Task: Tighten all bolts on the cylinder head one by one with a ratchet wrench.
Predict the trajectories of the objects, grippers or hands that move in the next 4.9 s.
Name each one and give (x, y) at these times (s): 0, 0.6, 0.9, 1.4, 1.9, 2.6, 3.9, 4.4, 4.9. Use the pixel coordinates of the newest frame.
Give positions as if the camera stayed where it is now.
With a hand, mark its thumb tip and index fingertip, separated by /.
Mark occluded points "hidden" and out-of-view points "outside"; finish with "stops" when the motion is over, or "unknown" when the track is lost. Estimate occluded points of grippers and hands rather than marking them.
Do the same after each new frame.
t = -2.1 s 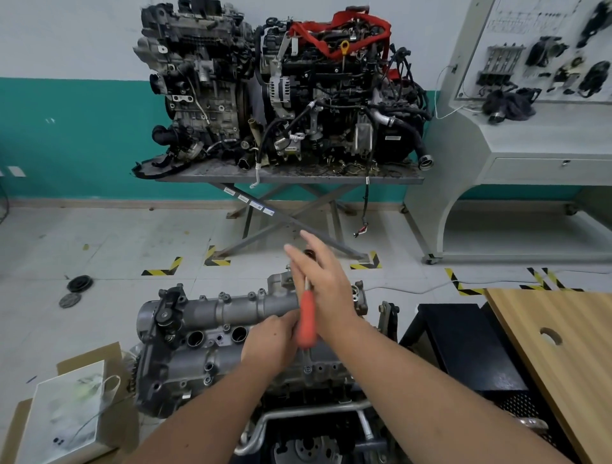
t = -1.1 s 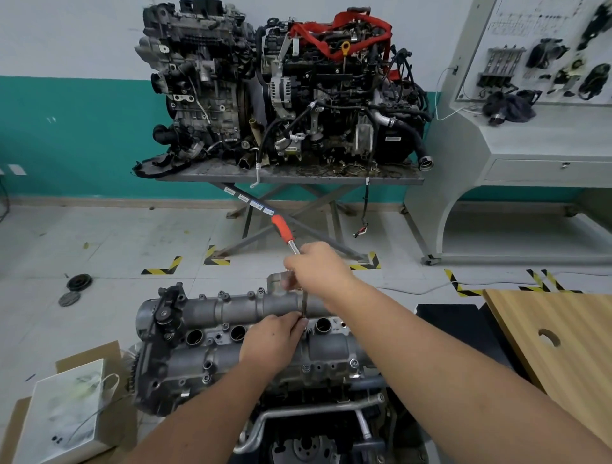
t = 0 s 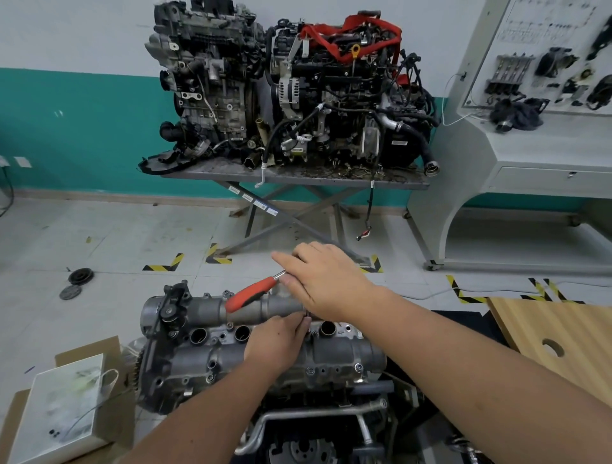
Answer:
red-handled ratchet wrench: (266, 285) (347, 259) (273, 308) (265, 292) (287, 244) (278, 296) (295, 304) (359, 267) (286, 255)
steel socket extension bar: hidden (305, 295) (307, 298) (309, 302) (310, 306) hidden hidden (311, 290) (307, 309)
left hand: (306, 315)/(300, 324) (307, 315)/(301, 322) (305, 318)/(299, 327) (306, 317)/(301, 323) (308, 318)/(302, 322) (306, 318)/(301, 321) (298, 327)/(295, 317) (307, 316)/(302, 320) (313, 322)/(302, 330)
right hand: (283, 271)/(275, 250) (303, 245)/(307, 252) (298, 279)/(283, 269) (283, 281)/(287, 262) (296, 251)/(300, 267) (299, 274)/(293, 269) (276, 263)/(271, 259) (329, 243)/(307, 244) (288, 276)/(281, 285)

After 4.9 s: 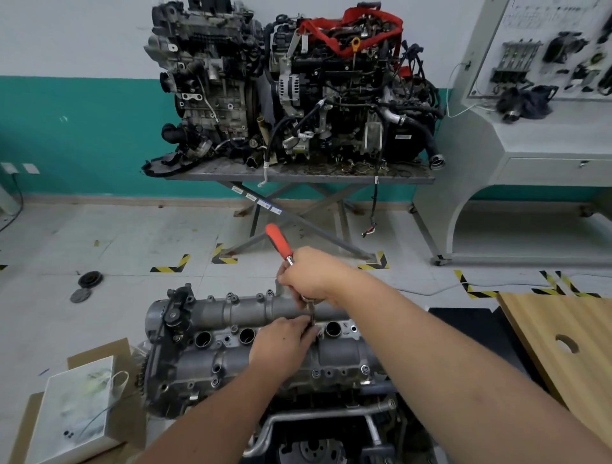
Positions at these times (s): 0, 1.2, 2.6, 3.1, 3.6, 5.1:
red-handled ratchet wrench: (288, 256) (288, 248) (331, 262) (326, 266) (284, 306) (320, 314)
left hand: (318, 323)/(306, 332) (312, 324)/(303, 338) (310, 318)/(303, 333) (299, 328)/(298, 340) (310, 318)/(310, 314) (348, 288)/(341, 276)
right hand: (290, 278)/(284, 287) (278, 253)/(280, 262) (287, 271)/(310, 264) (280, 268)/(271, 260) (301, 276)/(288, 268) (317, 312)/(313, 311)

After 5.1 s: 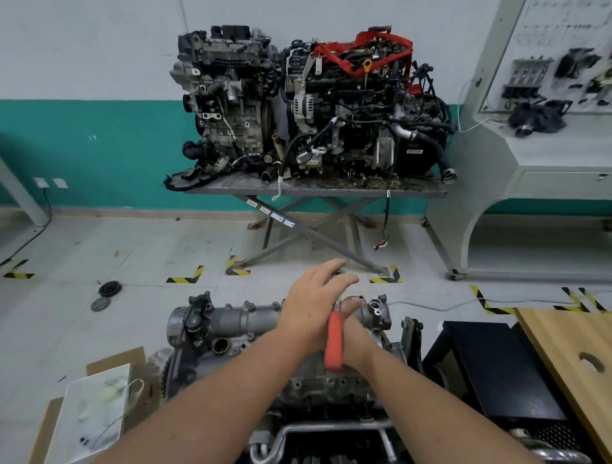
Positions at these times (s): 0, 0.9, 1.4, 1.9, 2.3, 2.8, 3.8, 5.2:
red-handled ratchet wrench: (336, 321) (310, 254) (371, 284) (319, 316) (311, 257) (333, 263) (309, 289) (300, 260)
steel socket extension bar: hidden (323, 307) (324, 307) (325, 308) (326, 309) (333, 318) hidden (329, 305)
left hand: (363, 296)/(356, 285) (324, 257)/(329, 268) (360, 280)/(347, 279) (346, 277)/(350, 262) (328, 260)/(336, 274) (350, 271)/(352, 289) (328, 262)/(346, 259) (317, 254)/(331, 266)
right hand: (332, 321)/(327, 320) (315, 319)/(321, 328) (318, 321)/(326, 335) (324, 325)/(320, 329) (315, 323)/(327, 343) (318, 318)/(318, 321) (327, 322)/(326, 335) (318, 321)/(329, 341)

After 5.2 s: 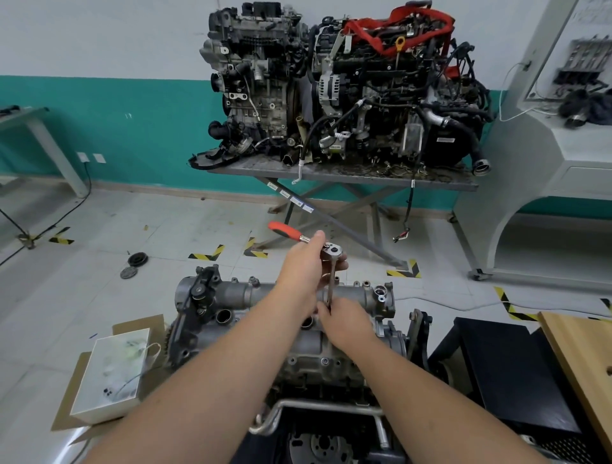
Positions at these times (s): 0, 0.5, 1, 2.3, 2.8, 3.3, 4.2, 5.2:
red-handled ratchet wrench: (302, 238) (343, 233) (299, 261) (333, 291) (297, 238) (348, 248) (319, 240) (317, 281)
steel socket extension bar: (331, 287) (325, 290) (334, 278) hidden (325, 284) (317, 297) (328, 295) hidden
left hand: (320, 233)/(334, 247) (335, 248)/(333, 259) (323, 236)/(351, 247) (352, 266)/(349, 252) (316, 236)/(328, 248) (332, 252)/(331, 260) (332, 247)/(338, 256) (335, 244)/(353, 238)
right hand: (319, 302)/(328, 322) (316, 299)/(326, 325) (329, 303)/(327, 317) (327, 305)/(325, 307) (318, 300)/(326, 321) (313, 303)/(322, 323) (318, 305)/(327, 325) (327, 309)/(324, 321)

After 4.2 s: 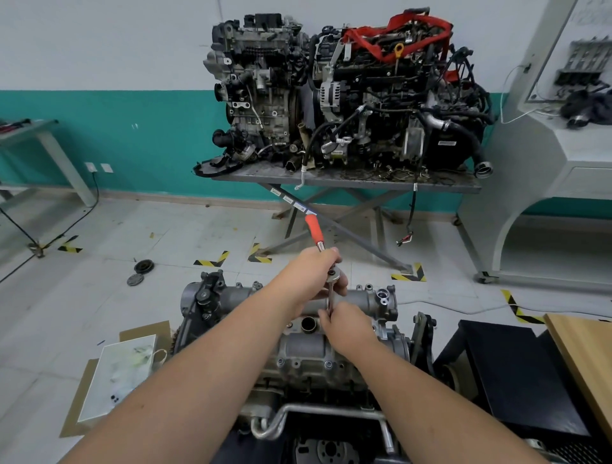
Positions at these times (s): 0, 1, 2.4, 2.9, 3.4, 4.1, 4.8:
red-handled ratchet wrench: (320, 244) (319, 284) (324, 236) (321, 238) (323, 242) (379, 245) (414, 290)
steel socket extension bar: (331, 298) hidden (332, 291) (333, 291) (330, 296) (324, 287) (361, 256)
left hand: (333, 251)/(339, 260) (337, 248)/(353, 241) (327, 234)/(340, 250) (331, 253)/(340, 254) (337, 251)/(339, 254) (366, 218)/(375, 246) (358, 255)/(339, 279)
right hand: (321, 308)/(331, 328) (331, 312)/(328, 324) (323, 304)/(330, 323) (322, 304)/(332, 324) (318, 306)/(328, 327) (381, 263)/(375, 211) (398, 253)/(391, 262)

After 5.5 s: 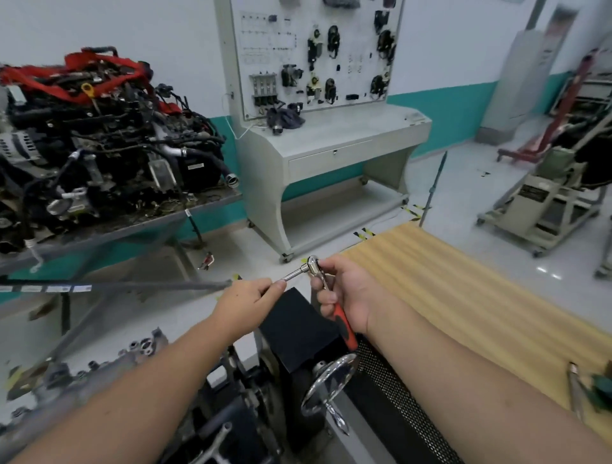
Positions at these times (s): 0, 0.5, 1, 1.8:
red-handled ratchet wrench: (335, 304) (467, 290) (469, 354) (452, 364)
steel socket extension bar: (287, 277) (415, 266) (447, 323) (455, 347)
left hand: (281, 280)/(260, 305) (407, 274)/(412, 288) (441, 332)/(442, 337) (442, 349)/(440, 350)
right hand: (315, 264)/(315, 272) (460, 268)/(453, 267) (468, 347)/(471, 344) (463, 350)/(470, 354)

